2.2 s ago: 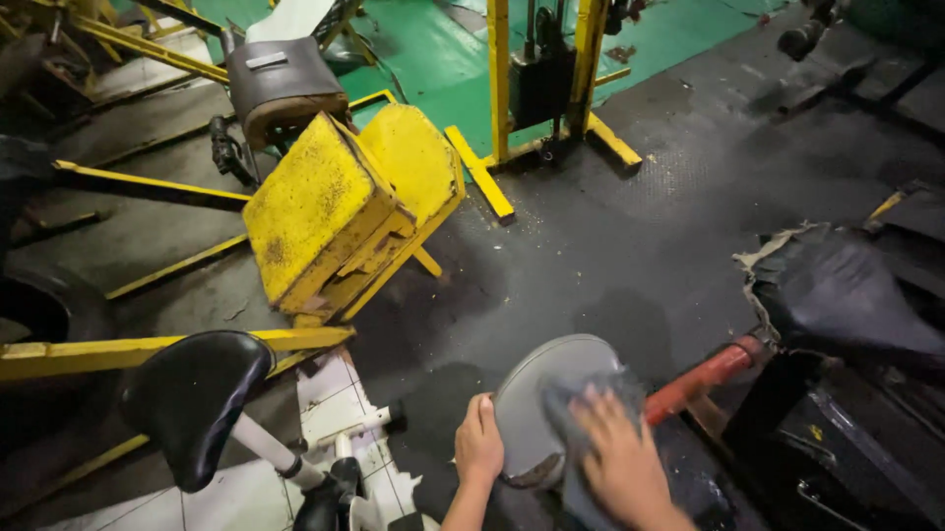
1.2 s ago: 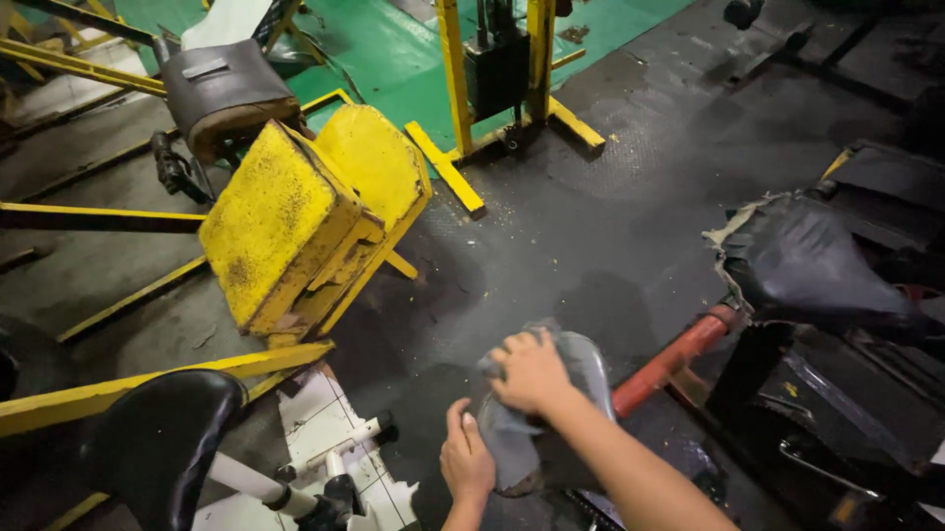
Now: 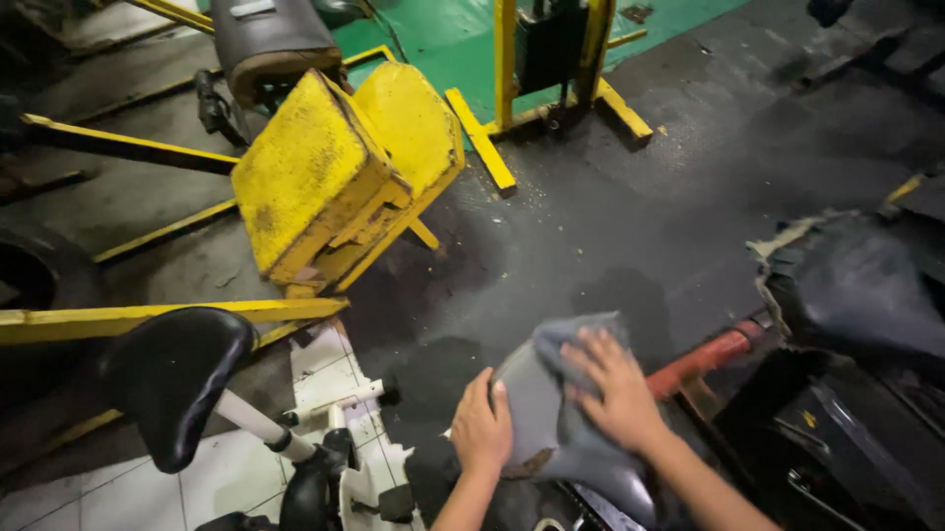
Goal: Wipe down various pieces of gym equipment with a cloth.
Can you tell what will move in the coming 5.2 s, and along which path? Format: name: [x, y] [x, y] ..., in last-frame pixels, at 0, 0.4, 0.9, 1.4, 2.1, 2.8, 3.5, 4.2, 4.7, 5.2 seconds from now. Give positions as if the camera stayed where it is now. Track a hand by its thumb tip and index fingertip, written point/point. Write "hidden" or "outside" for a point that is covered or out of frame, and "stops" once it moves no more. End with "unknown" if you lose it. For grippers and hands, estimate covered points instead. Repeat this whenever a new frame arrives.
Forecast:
gray-blue cloth: [583, 361] [531, 348] [597, 398] [646, 487] [529, 363] [391, 368] [391, 214] [425, 161] [348, 185] [351, 154]
left hand: [498, 382]/[485, 367] [498, 382]/[472, 357] [502, 388]/[487, 364] [504, 398]/[494, 380] [490, 410]/[462, 381] [320, 333]/[346, 333] [349, 206]/[349, 207] [346, 186]/[333, 188] [319, 190]/[320, 198] [343, 185]/[325, 189]
right hand: [569, 393]/[565, 346] [501, 358]/[511, 333] [587, 412]/[591, 365] [628, 484]/[653, 437] [507, 381]/[520, 346] [408, 341]/[392, 351] [436, 170]/[410, 200] [429, 159]/[431, 159] [366, 163]/[365, 164] [356, 146]/[356, 117]

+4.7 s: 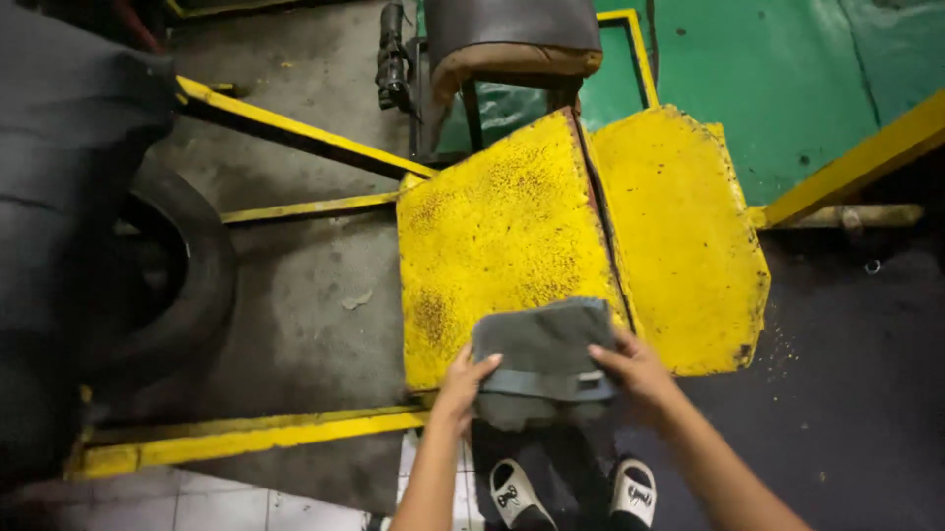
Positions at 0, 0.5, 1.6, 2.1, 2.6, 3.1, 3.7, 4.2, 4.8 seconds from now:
gray-blue cloth: [545, 361] [557, 267] [558, 210] [540, 164] [543, 161] [545, 168] [558, 205] [609, 317] [742, 237]
left hand: [497, 357]/[489, 340] [522, 296]/[492, 282] [541, 241]/[501, 227] [525, 238]/[501, 231] [528, 242]/[504, 236] [529, 243]/[505, 235] [531, 254]/[505, 239] [553, 293]/[541, 281] [725, 225]/[722, 226]
right hand: [593, 351]/[583, 328] [579, 287]/[597, 234] [558, 236]/[540, 203] [539, 190]/[522, 158] [541, 182]/[523, 149] [541, 195]/[524, 165] [555, 228]/[539, 202] [609, 357]/[594, 323] [793, 213]/[749, 220]

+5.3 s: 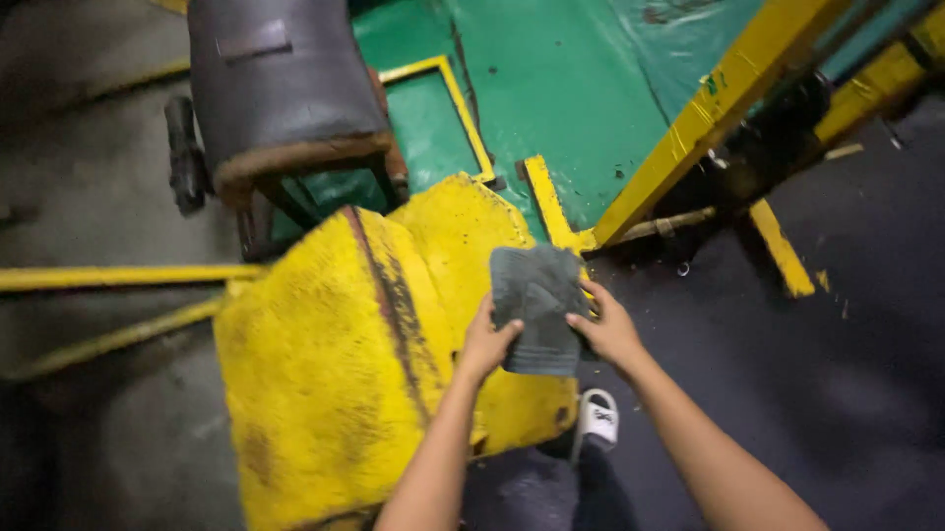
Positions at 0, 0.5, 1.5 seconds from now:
gray-blue cloth: [537, 310] [508, 294] [500, 328]
left hand: [520, 325]/[503, 292] [508, 344]/[488, 326] [516, 379]/[496, 349]
right hand: [567, 319]/[580, 280] [515, 334]/[503, 285] [513, 377]/[496, 344]

